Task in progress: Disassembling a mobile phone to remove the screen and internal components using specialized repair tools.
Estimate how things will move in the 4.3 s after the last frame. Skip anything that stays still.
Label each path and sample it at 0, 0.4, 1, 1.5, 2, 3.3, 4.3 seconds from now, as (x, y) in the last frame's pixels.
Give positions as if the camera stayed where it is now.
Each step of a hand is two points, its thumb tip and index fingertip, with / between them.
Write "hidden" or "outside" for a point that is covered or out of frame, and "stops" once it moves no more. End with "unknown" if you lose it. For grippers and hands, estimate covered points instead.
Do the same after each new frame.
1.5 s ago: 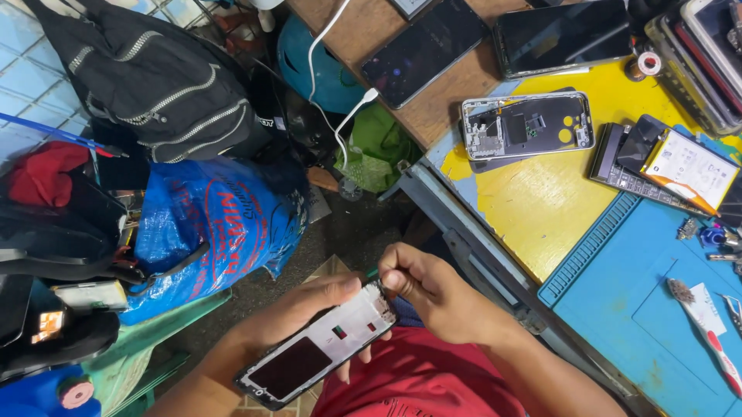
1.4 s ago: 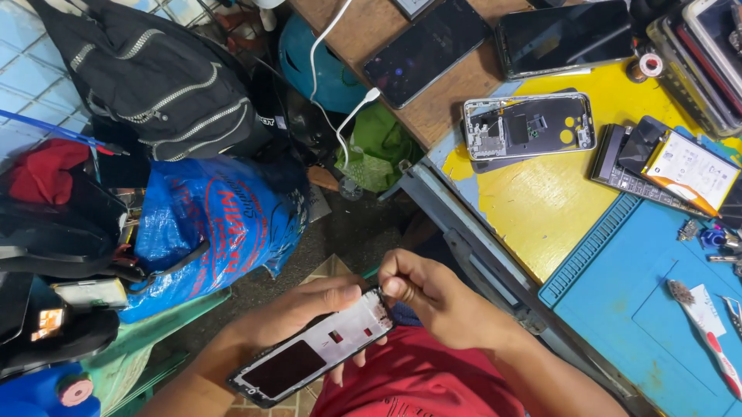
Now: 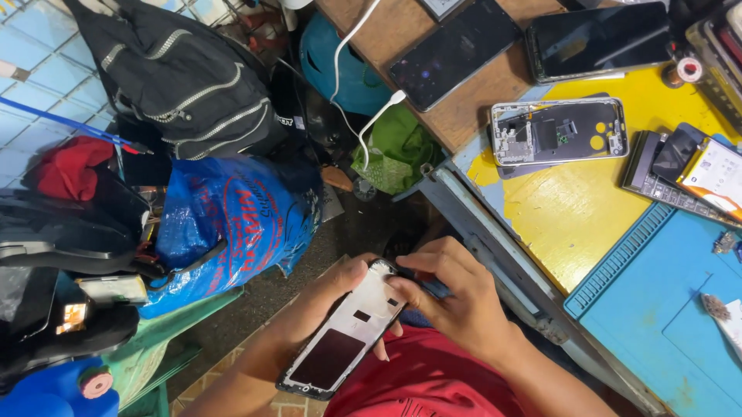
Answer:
silver phone midframe with black edges: (345, 329) (350, 340) (340, 342) (350, 348) (331, 344) (348, 326) (350, 324)
left hand: (362, 263)/(395, 285) (381, 283)/(404, 298) (363, 273)/(386, 303) (379, 273)/(400, 319) (394, 288)/(387, 328) (384, 254)/(405, 271) (385, 259)/(407, 275)
right hand: (397, 286)/(402, 263) (415, 291)/(410, 283) (395, 281)/(395, 267) (394, 292)/(399, 273) (407, 305)/(401, 289) (420, 277)/(429, 269) (462, 305)/(469, 313)

